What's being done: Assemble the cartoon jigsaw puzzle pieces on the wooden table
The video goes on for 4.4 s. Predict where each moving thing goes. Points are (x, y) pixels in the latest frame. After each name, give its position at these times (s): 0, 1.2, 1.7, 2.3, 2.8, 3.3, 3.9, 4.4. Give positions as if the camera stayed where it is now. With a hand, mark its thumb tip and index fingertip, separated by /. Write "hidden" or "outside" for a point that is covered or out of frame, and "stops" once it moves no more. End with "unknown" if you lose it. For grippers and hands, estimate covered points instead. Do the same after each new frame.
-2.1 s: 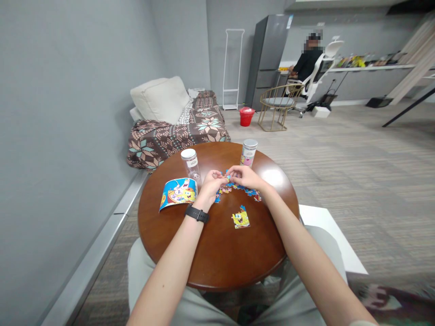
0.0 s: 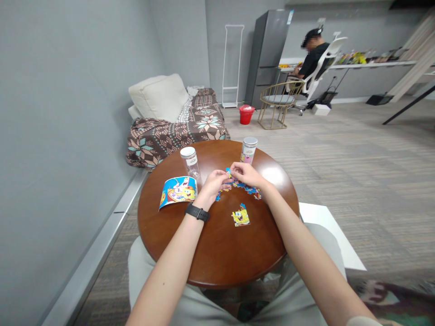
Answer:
left hand: (232, 174)/(225, 174) (228, 171)/(228, 173) (229, 173)/(228, 174) (230, 177)/(227, 174) (231, 177)/(228, 176) (232, 176)/(233, 177) (231, 174)/(231, 176) (230, 172)/(225, 173)

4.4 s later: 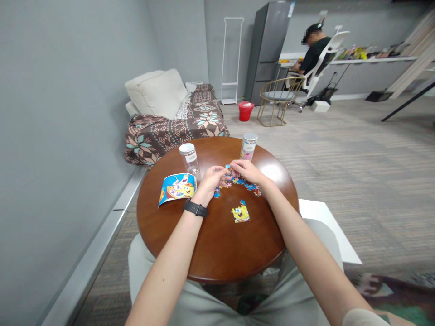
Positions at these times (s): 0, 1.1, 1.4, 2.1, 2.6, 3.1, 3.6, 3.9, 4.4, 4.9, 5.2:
left hand: (230, 169)/(225, 170) (230, 171)/(232, 172) (231, 172)/(231, 171) (228, 172)/(229, 171) (233, 171)/(235, 174) (234, 172)/(236, 176) (237, 176)/(238, 178) (236, 175)/(236, 177) (227, 170)/(229, 171) stops

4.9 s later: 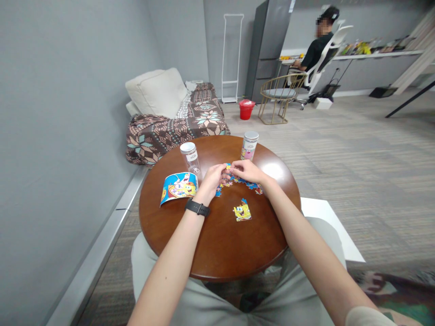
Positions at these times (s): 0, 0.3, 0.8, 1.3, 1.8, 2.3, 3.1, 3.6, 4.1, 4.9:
yellow jigsaw piece: hidden hidden hidden hidden hidden hidden (228, 170) (233, 182) (234, 190) (234, 190)
left hand: (227, 166)/(228, 168) (227, 168)/(228, 168) (232, 170)/(232, 173) (234, 171)/(234, 173) (234, 170)/(230, 172) (231, 169)/(230, 170) (230, 172)/(230, 175) (230, 179)/(229, 183) (230, 185)/(229, 183) (229, 182)/(224, 177)
right hand: (229, 171)/(233, 175) (227, 171)/(233, 176) (229, 171)/(232, 175) (229, 171)/(231, 175) (230, 171)/(231, 175) (229, 172)/(233, 176) (230, 173)/(233, 178) (230, 169)/(235, 177) (243, 164)/(240, 168) (235, 176)/(232, 172)

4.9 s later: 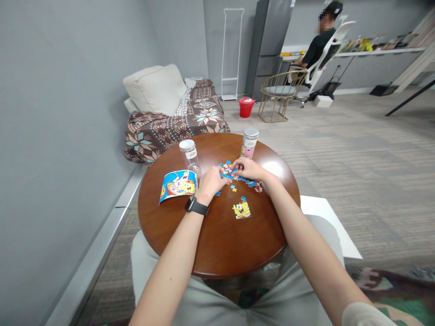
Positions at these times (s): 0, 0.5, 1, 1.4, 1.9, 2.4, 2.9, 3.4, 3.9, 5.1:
left hand: (229, 180)/(224, 175) (226, 178)/(223, 176) (225, 177)/(224, 175) (223, 178)/(224, 175) (223, 178)/(223, 175) (223, 177)/(223, 174) (223, 177)/(223, 174) (222, 178)/(222, 178) (221, 177)/(223, 178) (217, 174)/(219, 174)
right hand: (234, 173)/(231, 170) (236, 173)/(231, 172) (242, 172)/(231, 171) (242, 172)/(231, 171) (243, 172)/(231, 171) (242, 172)/(231, 171) (242, 172)/(231, 171) (238, 172)/(231, 171) (237, 172)/(231, 171) (235, 170)/(232, 168)

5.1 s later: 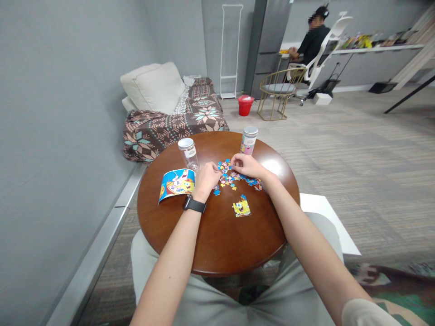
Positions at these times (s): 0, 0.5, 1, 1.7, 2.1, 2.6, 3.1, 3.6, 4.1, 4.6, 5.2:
left hand: (216, 173)/(219, 173) (225, 180)/(227, 179) (214, 172)/(218, 173) (224, 184)/(221, 183) (224, 188)/(222, 183) (225, 177)/(223, 177) (221, 174)/(223, 173) (224, 177)/(224, 176) (233, 188)/(230, 184) (230, 181)/(226, 179) (216, 172)/(218, 172)
right hand: (234, 168)/(231, 167) (234, 169)/(230, 169) (234, 169)/(230, 169) (236, 168)/(231, 168) (235, 168)/(231, 167) (236, 167)/(232, 166) (234, 160)/(234, 164) (246, 149)/(244, 161) (247, 150)/(245, 162) (231, 159)/(235, 170) (240, 148)/(240, 165)

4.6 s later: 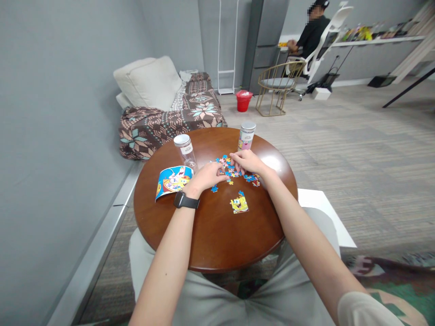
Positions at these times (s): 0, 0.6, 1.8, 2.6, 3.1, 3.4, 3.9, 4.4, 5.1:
left hand: (228, 177)/(224, 176) (213, 169)/(216, 168) (217, 174)/(218, 173) (219, 175)/(219, 175) (222, 178)/(223, 180) (221, 183)/(221, 177) (211, 173)/(210, 170) stops
right hand: (228, 155)/(233, 166) (237, 144)/(238, 161) (253, 138)/(248, 154) (252, 139)/(247, 154) (250, 141)/(246, 155) (249, 147)/(245, 159) (246, 144)/(243, 155) (242, 144)/(240, 155) (241, 144)/(238, 155)

